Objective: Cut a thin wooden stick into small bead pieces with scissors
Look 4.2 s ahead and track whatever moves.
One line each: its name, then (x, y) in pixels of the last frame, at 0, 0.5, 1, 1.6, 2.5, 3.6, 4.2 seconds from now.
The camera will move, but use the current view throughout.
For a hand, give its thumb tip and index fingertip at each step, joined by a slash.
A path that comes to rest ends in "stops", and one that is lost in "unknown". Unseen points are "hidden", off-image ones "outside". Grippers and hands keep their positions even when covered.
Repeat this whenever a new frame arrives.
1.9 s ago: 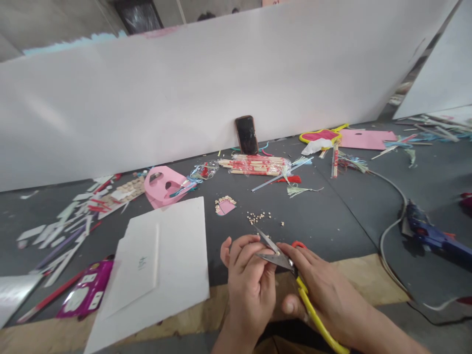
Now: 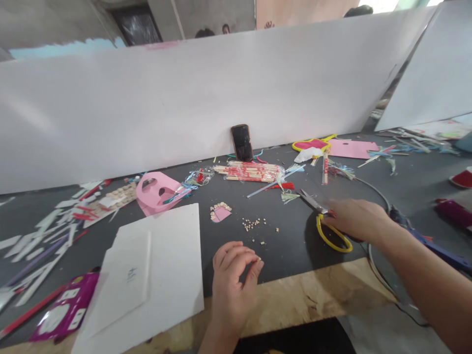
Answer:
left hand: (255, 258)/(258, 261) (251, 261)/(254, 265) (267, 234)/(269, 236) (265, 227)/(268, 231) (269, 227)/(272, 232) (273, 233)/(275, 236) (257, 233)/(261, 235)
right hand: (322, 212)/(323, 206) (282, 194)/(284, 188) (284, 209)/(284, 210) (290, 224)/(280, 225) (311, 258)/(297, 252) (329, 229)/(326, 219) (335, 220)/(337, 207)

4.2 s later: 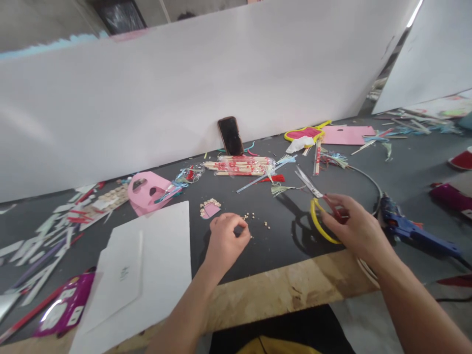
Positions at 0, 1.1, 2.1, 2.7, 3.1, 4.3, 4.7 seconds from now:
red and yellow scissors: (324, 203) (325, 239) (284, 263) (286, 265) (288, 267) (316, 230) (314, 223)
small wooden bead piece: hidden hidden (248, 241) (250, 238) (258, 235) (252, 237) hidden
left hand: (244, 227)/(248, 229) (247, 236)/(250, 239) (249, 241)/(233, 229) (251, 242)/(245, 232) (254, 241)/(254, 238) (248, 237)/(251, 241) (252, 229)/(257, 232)
right hand: (322, 211)/(325, 197) (314, 239)/(308, 219) (279, 289)/(273, 250) (277, 273)/(271, 248) (279, 271)/(269, 270) (301, 233)/(303, 216) (301, 228)/(309, 208)

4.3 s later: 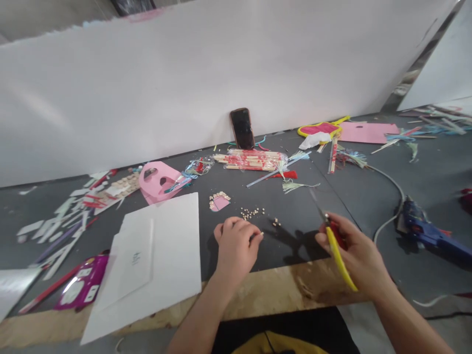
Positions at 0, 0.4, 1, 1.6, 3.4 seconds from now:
red and yellow scissors: (331, 231) (330, 224) (336, 218) (337, 223) (342, 226)
left hand: (259, 233)/(262, 238) (262, 226)/(268, 229) (232, 252)/(236, 243) (233, 252)/(240, 247) (223, 180)/(221, 192)
right hand: (316, 234)/(318, 216) (316, 228)/(324, 209) (324, 220)/(334, 204) (324, 222)/(333, 205) (324, 230)/(330, 212)

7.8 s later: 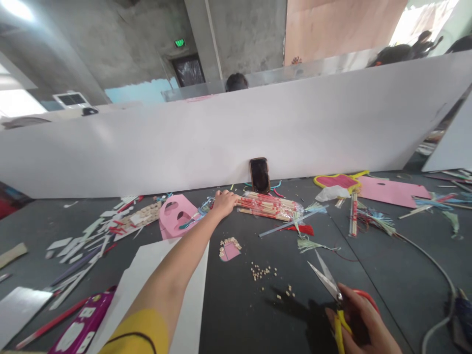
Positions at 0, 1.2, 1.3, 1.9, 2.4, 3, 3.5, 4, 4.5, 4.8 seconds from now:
red and yellow scissors: (341, 307) (344, 292) (352, 304) (345, 307) (345, 307) (345, 307) (345, 307) (336, 282) (362, 341) outside
thin wooden stick: hidden (241, 272) (257, 297) (267, 343) outside outside (255, 314) (215, 289) stops
clear wrapper with red print: hidden (239, 262) (254, 281) (268, 319) outside (189, 302) (152, 251) stops
left hand: (238, 202)/(237, 197) (209, 273)/(211, 273) (218, 295)/(219, 294) (256, 320)/(268, 339) outside (187, 254)/(190, 245) outside/(287, 345) (254, 295)/(260, 293) (250, 283)/(252, 274) (271, 299)/(275, 300)
right hand: (334, 310)/(336, 289) (345, 293)/(341, 281) (344, 303)/(334, 280) outside outside (391, 342)/(384, 348) (316, 352)/(307, 337) (335, 289)/(337, 278) outside/(347, 306) (356, 352)/(340, 318)

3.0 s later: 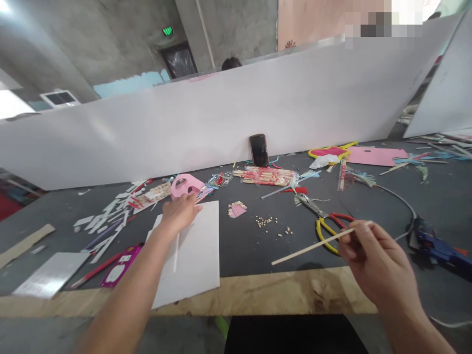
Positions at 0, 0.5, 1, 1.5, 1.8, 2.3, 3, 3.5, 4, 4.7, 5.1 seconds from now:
red and yellow scissors: (327, 220) (327, 220) (326, 220) (340, 237) (342, 246) (341, 245) (303, 249) (304, 254) (303, 255) (316, 246) (303, 255)
thin wooden stick: (317, 245) (262, 238) (229, 234) (229, 237) stops
clear wrapper with red print: (208, 244) (171, 212) stops
left hand: (204, 208)/(205, 203) (274, 259)/(287, 249) (261, 228)/(265, 230) (257, 227)/(258, 222) (274, 236)/(278, 237) (279, 225)/(279, 229) (277, 224)/(275, 227) (280, 225)/(279, 232) (280, 228)/(277, 230) (276, 229)/(277, 227) (279, 232)/(282, 233)
right hand: (355, 220)/(352, 230) (308, 250)/(302, 247) (325, 225)/(327, 219) (345, 241)/(332, 225) (336, 244)/(326, 234) (329, 250)/(321, 235) (296, 262)/(296, 238) (298, 263)/(295, 243) (298, 254)/(291, 260) (305, 250)/(304, 238) (297, 263)/(294, 245)

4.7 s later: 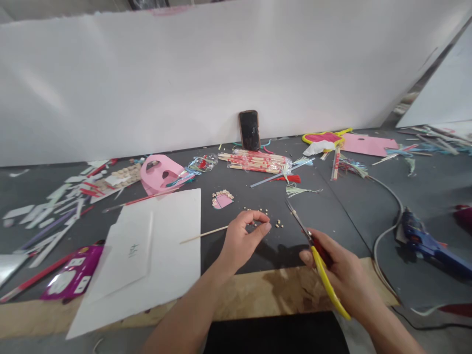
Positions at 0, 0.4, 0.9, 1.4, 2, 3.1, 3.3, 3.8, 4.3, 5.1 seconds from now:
red and yellow scissors: (314, 247) (297, 256) (337, 229) (338, 237) (333, 238) (327, 237) (326, 238) (325, 239) (324, 239) (299, 251)
left hand: (268, 225)/(269, 223) (272, 229)/(276, 231) (268, 230)/(272, 236) (280, 225)/(280, 222) (276, 222)/(278, 224) (262, 214)/(267, 216) (269, 218)/(273, 219) (270, 217)/(272, 222) (266, 229)/(264, 230) (263, 221)/(263, 224)
right hand: (300, 250)/(299, 234) (290, 262)/(286, 241) (319, 232)/(327, 216) (323, 239)/(330, 221) (321, 242)/(326, 223) (317, 241)/(319, 223) (315, 241)/(318, 223) (315, 243)/(318, 223) (315, 243)/(317, 224) (291, 261)/(291, 235)

